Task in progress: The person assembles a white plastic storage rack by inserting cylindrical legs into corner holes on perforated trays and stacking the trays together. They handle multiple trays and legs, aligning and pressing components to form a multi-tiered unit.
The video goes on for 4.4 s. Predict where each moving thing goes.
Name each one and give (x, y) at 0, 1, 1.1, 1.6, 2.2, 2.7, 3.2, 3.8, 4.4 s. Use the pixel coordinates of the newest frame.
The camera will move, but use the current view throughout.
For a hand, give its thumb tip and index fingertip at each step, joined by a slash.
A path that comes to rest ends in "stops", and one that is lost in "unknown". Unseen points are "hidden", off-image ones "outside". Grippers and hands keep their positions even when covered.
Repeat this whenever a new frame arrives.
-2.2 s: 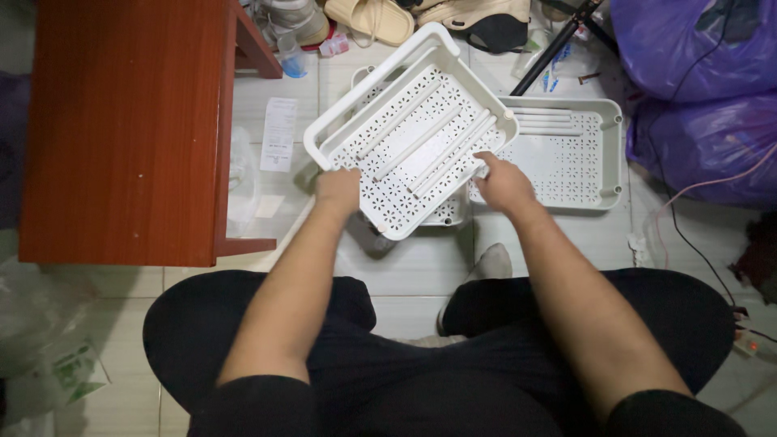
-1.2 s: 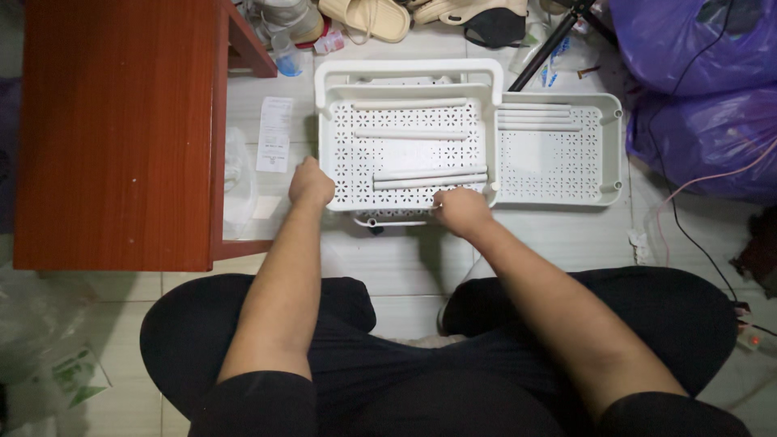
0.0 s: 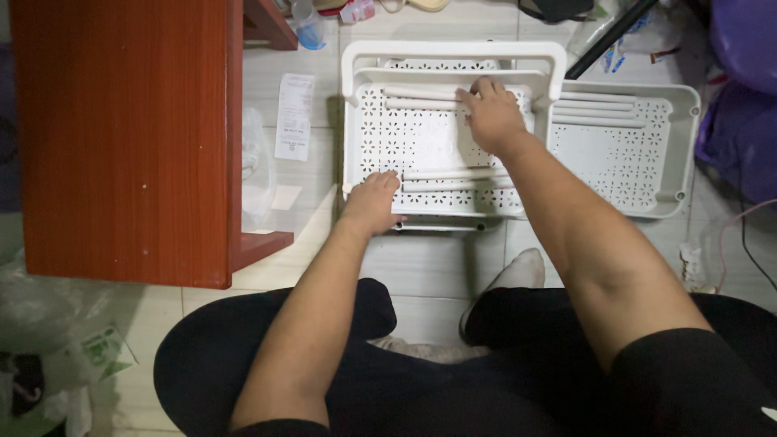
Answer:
white perforated tray with handle: (447, 141) (441, 137) (439, 137) (439, 137) (436, 135) (434, 137) (435, 143) (434, 153) (455, 165)
white cylindrical leg: (455, 186) (448, 198) (444, 196) (455, 158) (603, 159) (567, 185) (574, 208) stops
white cylindrical leg: (453, 175) (448, 194) (444, 192) (458, 156) (604, 152) (568, 179) (578, 192) stops
white cylindrical leg: (435, 104) (446, 188) (442, 186) (458, 152) (607, 148) (568, 189) (588, 212) stops
white cylindrical leg: (435, 93) (443, 182) (440, 180) (455, 145) (613, 143) (569, 171) (570, 183) stops
left hand: (401, 221)/(396, 183) (399, 221)/(388, 198) (399, 221)/(388, 200) (390, 218)/(387, 200) (387, 217)/(387, 204) (386, 214)/(389, 203) (400, 189)/(385, 173) (352, 190)/(337, 176) (331, 187)/(325, 163)
right hand: (469, 121)/(460, 95) (474, 205)/(465, 173) (471, 204)/(466, 175) (500, 168)/(491, 153) (634, 177)/(636, 160) (578, 198)/(588, 170) (556, 159)/(558, 144) (528, 176)/(535, 163) (583, 167)/(575, 156)

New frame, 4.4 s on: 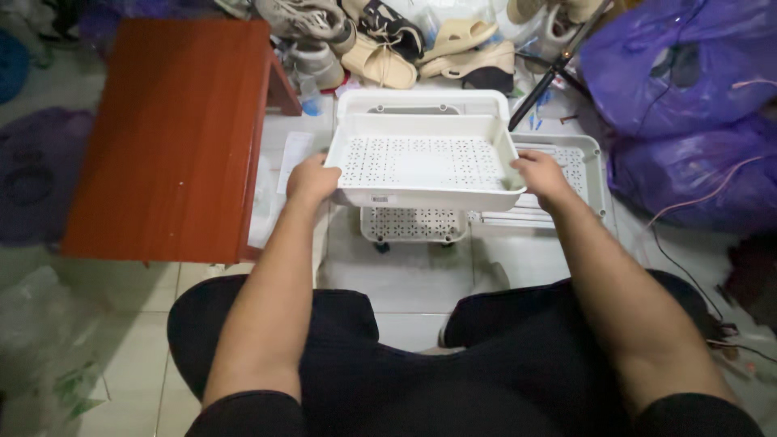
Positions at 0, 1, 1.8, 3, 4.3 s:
white perforated tray with handle: (424, 161) (441, 134) (415, 170) (411, 166) (407, 182)
white cylindrical leg: (516, 218) (516, 218) (516, 218) (534, 211) (501, 144)
left hand: (333, 173)/(330, 161) (339, 133)/(327, 112) (373, 191)/(333, 146) (402, 208)/(436, 186) (454, 195)/(443, 152)
right hand: (514, 163)/(510, 160) (533, 146)/(540, 122) (477, 174)/(488, 155) (493, 223)/(495, 218) (514, 125)/(512, 118)

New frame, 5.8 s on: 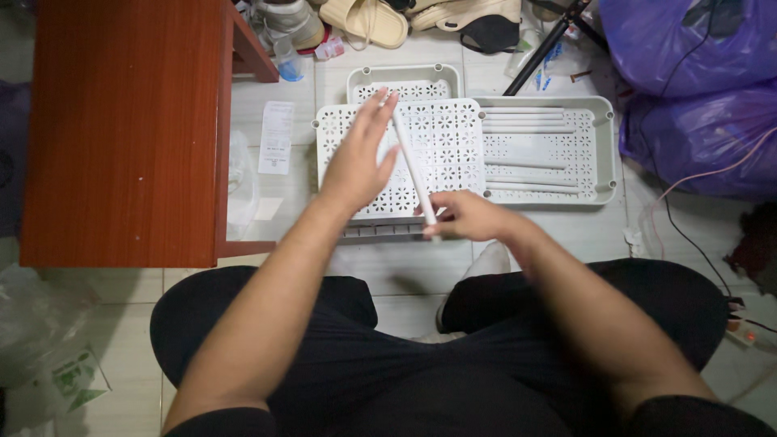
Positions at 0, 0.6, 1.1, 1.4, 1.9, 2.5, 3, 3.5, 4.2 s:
white cylindrical leg: (413, 168) (554, 72) (512, 82) (510, 82) (508, 73) stops
white cylindrical leg: (532, 181) (532, 181) (532, 181) (532, 181) (532, 181) (532, 181) (531, 188) (519, 155) (440, 182)
left hand: (398, 151)/(396, 99) (376, 221)/(387, 185) (375, 219)/(385, 186) (373, 219)/(386, 186) (369, 217)/(385, 183) (366, 216)/(386, 182) (366, 215)/(384, 183) (372, 213)/(384, 181) (407, 139)/(410, 131)
right hand: (428, 235)/(418, 216) (502, 110)/(510, 101) (483, 109)/(489, 102) (481, 107)/(489, 103) (479, 105)/(491, 104) (493, 130)/(504, 111) (499, 194)/(499, 185) (515, 160)/(521, 150) (431, 183)/(426, 181)

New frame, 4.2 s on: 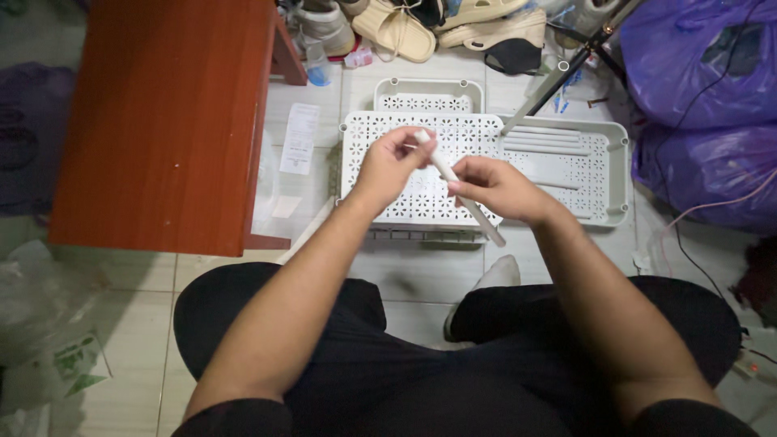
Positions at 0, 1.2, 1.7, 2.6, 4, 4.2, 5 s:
white perforated tray with handle: (421, 168) (417, 155) (423, 152) (426, 152) stops
white cylindrical leg: (460, 188) (448, 120) (376, 68) (342, 78) (343, 69) (343, 56) (343, 56)
left hand: (432, 144)/(434, 136) (391, 189)/(391, 154) (391, 214)/(394, 170) (375, 196)/(398, 174) (367, 161)/(359, 160) (361, 156)/(355, 156) (420, 214)/(426, 181)
right hand: (452, 188)/(446, 186) (434, 188)/(430, 168) (360, 106)/(362, 97) (343, 109)/(347, 104) (340, 107)/(347, 102) (355, 137)/(357, 105) (447, 210)/(427, 191)

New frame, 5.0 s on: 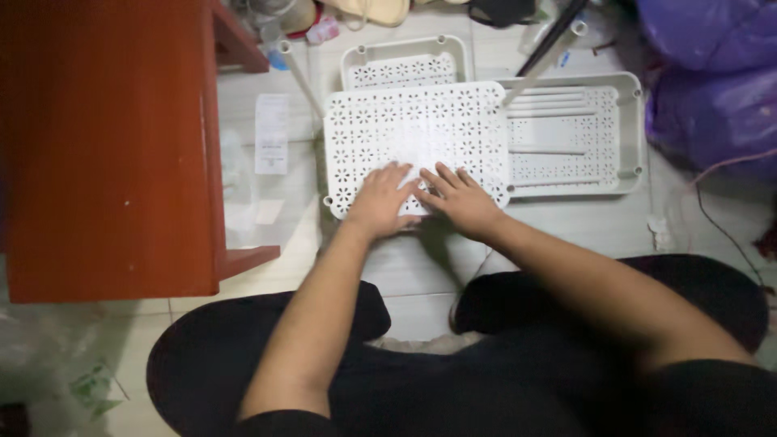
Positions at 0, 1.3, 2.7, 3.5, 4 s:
white perforated tray with handle: (416, 151) (405, 117) (405, 118) (400, 118) (397, 116)
white cylindrical leg: (546, 185) (551, 193) (506, 119) (552, 113) (545, 127)
left hand: (411, 217)/(415, 178) (403, 188)/(412, 152) (420, 132)/(421, 128) (417, 186)/(449, 159) (409, 184)/(446, 159)
right hand: (440, 208)/(417, 189) (500, 197)/(509, 187) (543, 120)/(548, 106) (509, 138)/(514, 130) (505, 146)/(511, 140)

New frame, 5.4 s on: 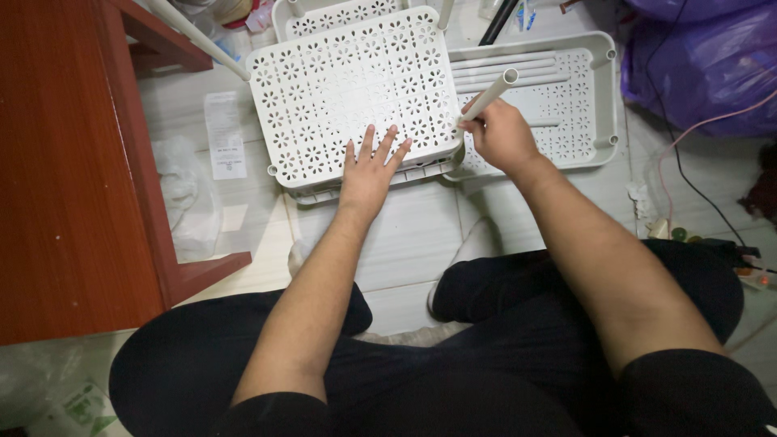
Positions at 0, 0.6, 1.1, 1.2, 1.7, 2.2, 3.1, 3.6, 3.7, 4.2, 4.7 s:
white cylindrical leg: (534, 124) (534, 124) (494, 163) (488, 171) (473, 177) (324, 271) (259, 171) (105, 209) (73, 214) (28, 221) (34, 216)
left hand: (371, 171)/(409, 138) (377, 174)/(407, 137) (379, 178)/(406, 138) (378, 180)/(407, 139) (384, 181)/(403, 140) (376, 137)/(373, 120) (284, 119)/(296, 110) (306, 164)/(264, 140) (318, 166)/(268, 138) (319, 169)/(286, 144) (319, 173)/(290, 146)
right hand: (462, 123)/(466, 115) (495, 153)/(487, 128) (493, 166)/(492, 161) (488, 171)/(488, 164) (499, 180)/(488, 173) (403, 177)/(389, 173) (386, 104)/(382, 83) (292, 143)/(295, 134) (278, 150)/(281, 140) (261, 162)/(263, 152) (251, 161)/(257, 150)

